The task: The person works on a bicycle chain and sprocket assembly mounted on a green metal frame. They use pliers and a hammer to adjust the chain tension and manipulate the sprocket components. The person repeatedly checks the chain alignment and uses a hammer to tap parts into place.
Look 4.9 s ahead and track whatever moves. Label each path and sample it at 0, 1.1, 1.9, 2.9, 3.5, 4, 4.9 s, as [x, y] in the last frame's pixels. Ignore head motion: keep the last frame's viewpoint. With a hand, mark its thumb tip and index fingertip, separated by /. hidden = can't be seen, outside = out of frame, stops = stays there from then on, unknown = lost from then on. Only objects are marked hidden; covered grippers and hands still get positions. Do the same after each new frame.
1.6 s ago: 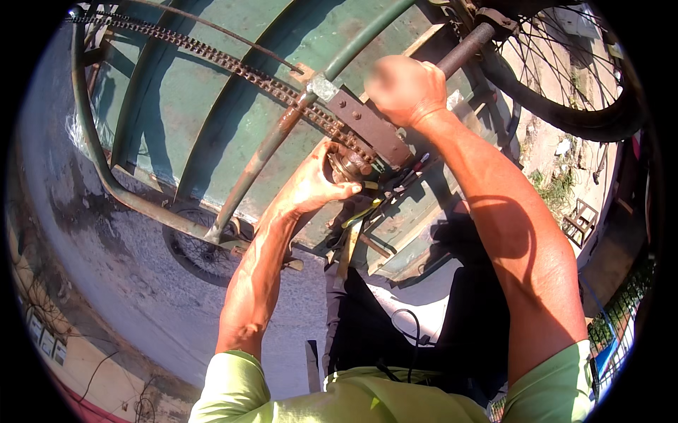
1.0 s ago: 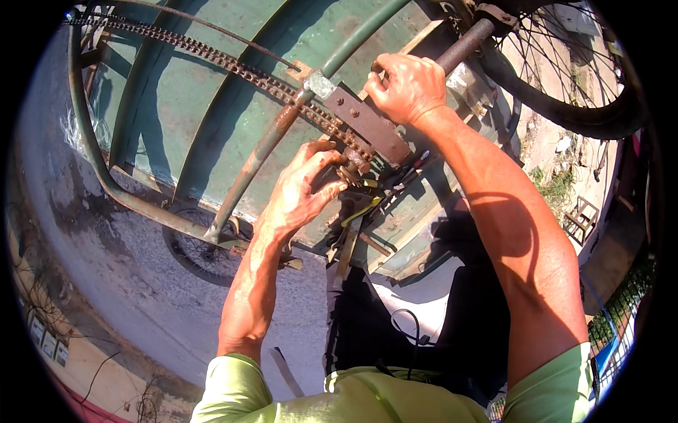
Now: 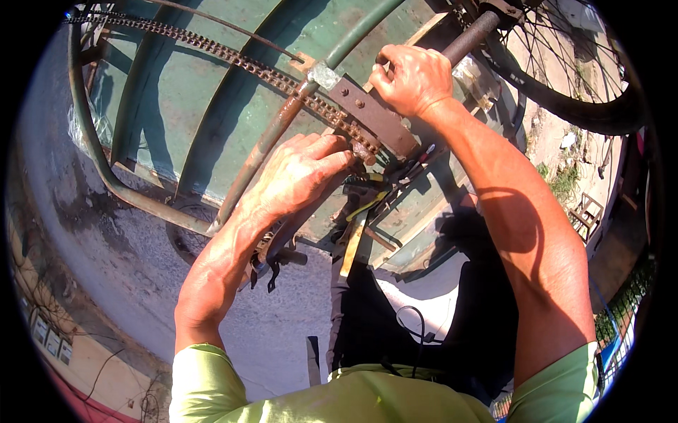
brass-colored freewheel sprocket: [351, 164] [352, 159] [342, 150] [340, 152] [344, 154] stops
left hand: [336, 172]/[349, 159] [342, 154]/[330, 167] [336, 140]/[327, 160] [329, 133]/[321, 148] [339, 139]/[331, 161] [332, 137]/[328, 155] [342, 162]/[310, 162]
right hand: [378, 69]/[389, 67] [379, 69]/[389, 67] [354, 145]/[343, 167] [351, 149]/[344, 162] [350, 143]/[343, 157] [351, 149]/[346, 162] [386, 160]/[386, 168]

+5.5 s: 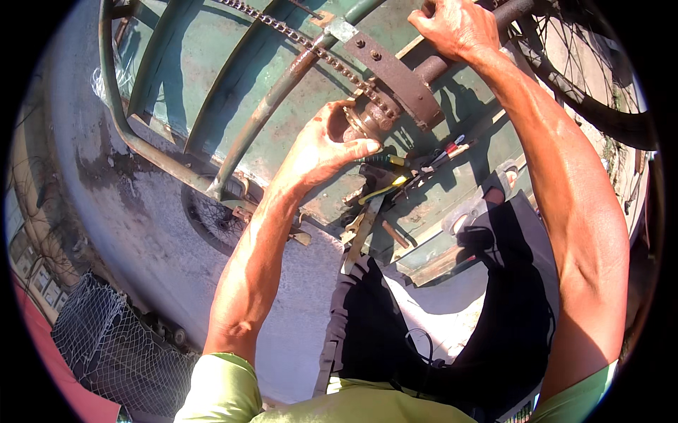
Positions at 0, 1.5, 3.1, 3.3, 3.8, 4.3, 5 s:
right hand: [414, 31]/[429, 35] [417, 22]/[434, 22] stops

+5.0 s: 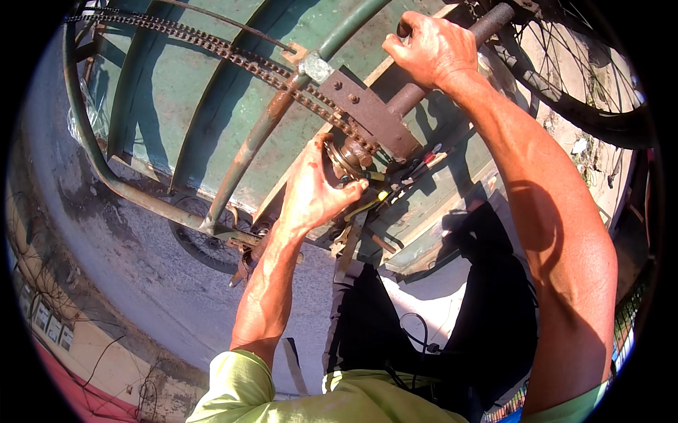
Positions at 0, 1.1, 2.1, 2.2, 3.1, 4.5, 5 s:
brass-colored freewheel sprocket: [344, 162] [342, 160] [347, 167] [348, 167] [348, 159] [338, 168] [334, 150]
left hand: [359, 182]/[326, 132] [355, 180]/[324, 136] [364, 185]/[329, 134] [362, 190]/[330, 138] [334, 158]/[340, 139] [341, 200]/[324, 189] [339, 165]/[343, 137]
right hand: [391, 38]/[408, 33] [392, 37]/[409, 32] [390, 49]/[409, 47] [392, 37]/[408, 31] [403, 57]/[421, 52] [384, 23]/[398, 7] [382, 29]/[399, 15]

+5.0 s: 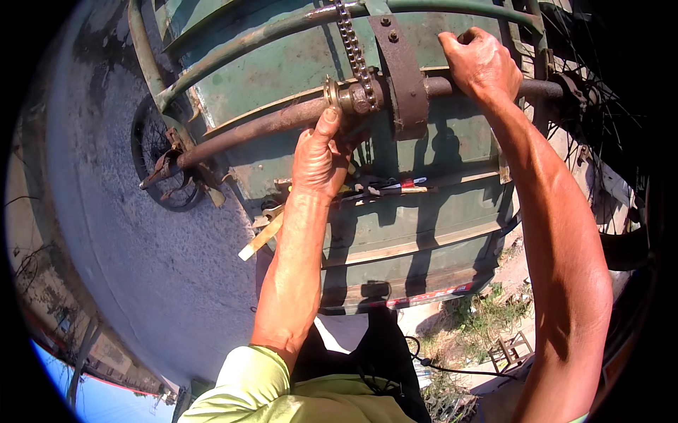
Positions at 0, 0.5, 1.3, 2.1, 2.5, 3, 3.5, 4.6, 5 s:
left hand: [329, 109]/[348, 97] [340, 115]/[349, 98] [336, 120]/[345, 108] [337, 122]/[338, 87] [347, 142]/[342, 112] [336, 143]/[323, 67] [334, 136]/[327, 73] [332, 139]/[334, 72] [337, 140]/[336, 77]

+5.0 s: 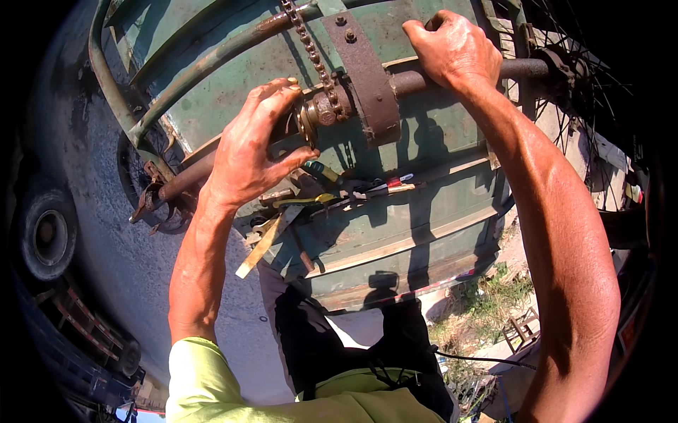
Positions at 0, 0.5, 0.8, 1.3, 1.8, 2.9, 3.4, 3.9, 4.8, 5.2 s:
brass-colored freewheel sprocket: [305, 123] [305, 118] [302, 115] [299, 115] [304, 117] [301, 116] [316, 107] [317, 108] [317, 112] [324, 114]
left hand: [311, 153]/[299, 89] [304, 152]/[297, 106] [291, 153]/[282, 112] [310, 135]/[285, 79] [317, 149]/[296, 87] [312, 150]/[289, 88] [332, 145]/[300, 82] [320, 116]/[304, 84] [302, 107]/[302, 79] [310, 110]/[307, 86]
right hand: [413, 27]/[436, 30] [414, 27]/[438, 30] [415, 26]/[439, 29] [407, 41]/[432, 50] [413, 31]/[437, 36] [406, 41]/[431, 51] [416, 35]/[438, 40] [449, 38]/[466, 39] [431, 31]/[446, 32] [334, 221]/[345, 213]

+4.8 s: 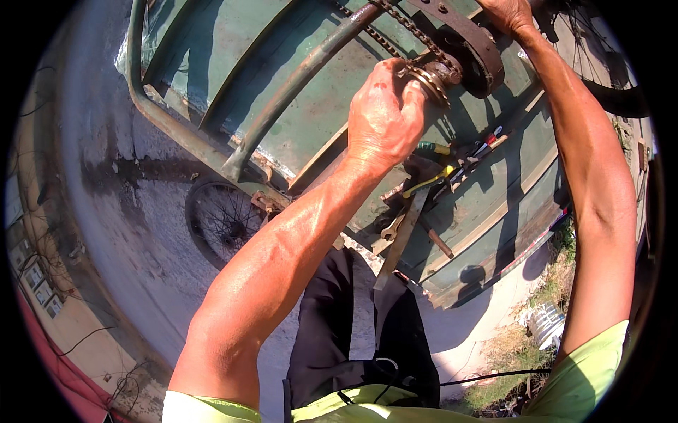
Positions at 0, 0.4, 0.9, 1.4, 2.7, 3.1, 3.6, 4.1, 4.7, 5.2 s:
brass-colored freewheel sprocket: [428, 85] [434, 85] [439, 73] [439, 73] [426, 71] [419, 62] [427, 76] stops
hammer with wooden handle: [406, 227] [406, 227] [415, 245] [413, 239] stops
left hand: [413, 85]/[396, 65] [421, 85]/[402, 69] [385, 145]/[368, 106] [313, 163]/[297, 116] [425, 66]/[397, 45] [400, 52]/[380, 37] [412, 61]/[399, 40] [410, 58]/[394, 26] [403, 50]/[394, 25] [414, 61]/[403, 27]
right hand: outside [463, 190]/[470, 178] [426, 207]/[431, 184] [418, 200]/[425, 184] [448, 70]/[462, 54] [440, 68]/[447, 55] [444, 83]/[453, 73] [442, 87]/[450, 83] [440, 85]/[448, 81] [446, 85]/[454, 80]

